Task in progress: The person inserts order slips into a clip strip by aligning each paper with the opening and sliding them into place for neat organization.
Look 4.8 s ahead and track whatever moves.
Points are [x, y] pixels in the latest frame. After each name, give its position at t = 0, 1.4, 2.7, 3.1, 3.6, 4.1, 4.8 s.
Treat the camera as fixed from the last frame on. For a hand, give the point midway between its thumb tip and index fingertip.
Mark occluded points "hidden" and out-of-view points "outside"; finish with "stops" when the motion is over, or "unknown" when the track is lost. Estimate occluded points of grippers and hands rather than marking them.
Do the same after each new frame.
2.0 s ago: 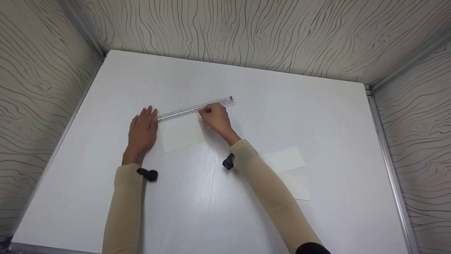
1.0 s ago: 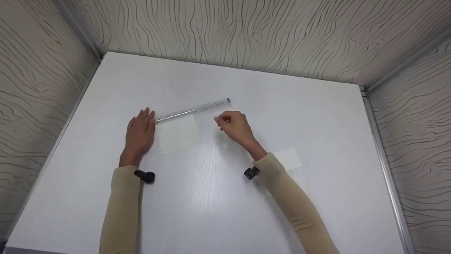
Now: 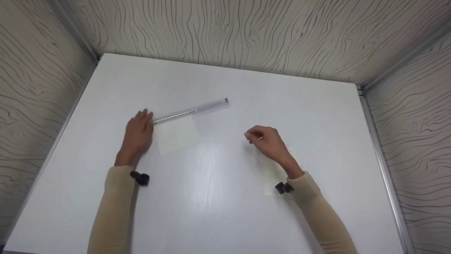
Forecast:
right hand: [250, 142] [268, 158] [269, 168] [269, 168] stops

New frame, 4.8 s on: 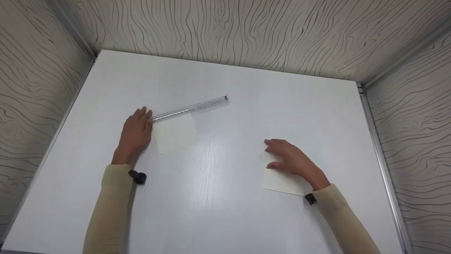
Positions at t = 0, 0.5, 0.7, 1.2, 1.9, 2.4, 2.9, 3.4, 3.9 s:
white paper order slip: [273, 158] [275, 161] [276, 161] [279, 157] [278, 152] [277, 147] [278, 142] [278, 139] [275, 133]
right hand: [272, 164] [276, 157] [277, 156] [280, 152] [281, 145] [283, 140] [285, 134] [287, 130] [286, 126]

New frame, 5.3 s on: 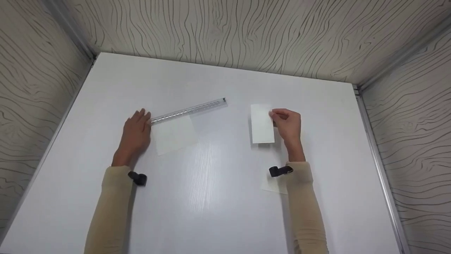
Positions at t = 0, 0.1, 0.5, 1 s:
white paper order slip: [262, 123] [261, 123] [258, 122] [252, 121]
right hand: [276, 119] [275, 119] [271, 118] [266, 118]

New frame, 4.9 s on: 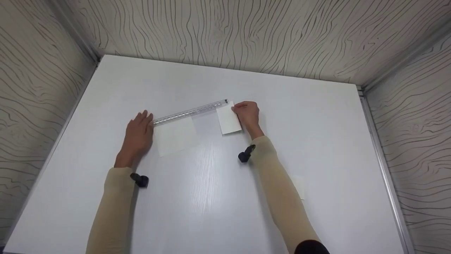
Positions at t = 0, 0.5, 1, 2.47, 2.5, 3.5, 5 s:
white paper order slip: [228, 119] [227, 120] [224, 120] [217, 121] [217, 122] [213, 123] [205, 127]
right hand: [239, 114] [236, 114] [233, 115] [227, 117] [227, 117] [222, 118] [214, 119]

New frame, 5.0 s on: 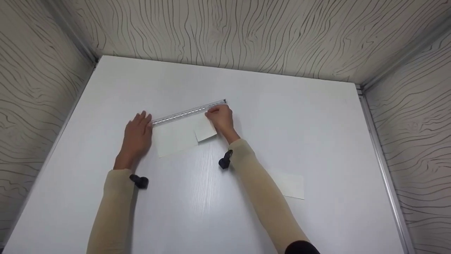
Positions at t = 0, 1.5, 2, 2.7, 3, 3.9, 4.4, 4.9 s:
right hand: [213, 119] [218, 118] [221, 119] [232, 127] [237, 133] [262, 155] [269, 164] [273, 176]

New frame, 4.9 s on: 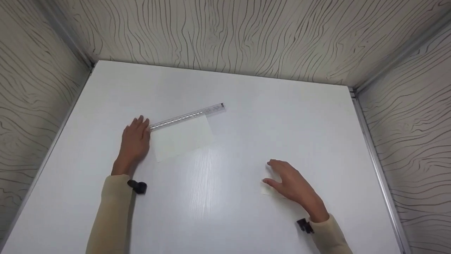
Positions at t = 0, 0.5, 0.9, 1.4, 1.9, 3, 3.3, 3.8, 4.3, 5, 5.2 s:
white paper order slip: [274, 188] [274, 188] [274, 188] [277, 185] [278, 187] [281, 188] [281, 191] [279, 186] [274, 181] [271, 173] [271, 171]
right hand: [271, 178] [273, 187] [276, 188] [277, 187] [276, 187] [280, 183] [281, 182] [279, 176] [280, 170] [279, 162] [278, 160]

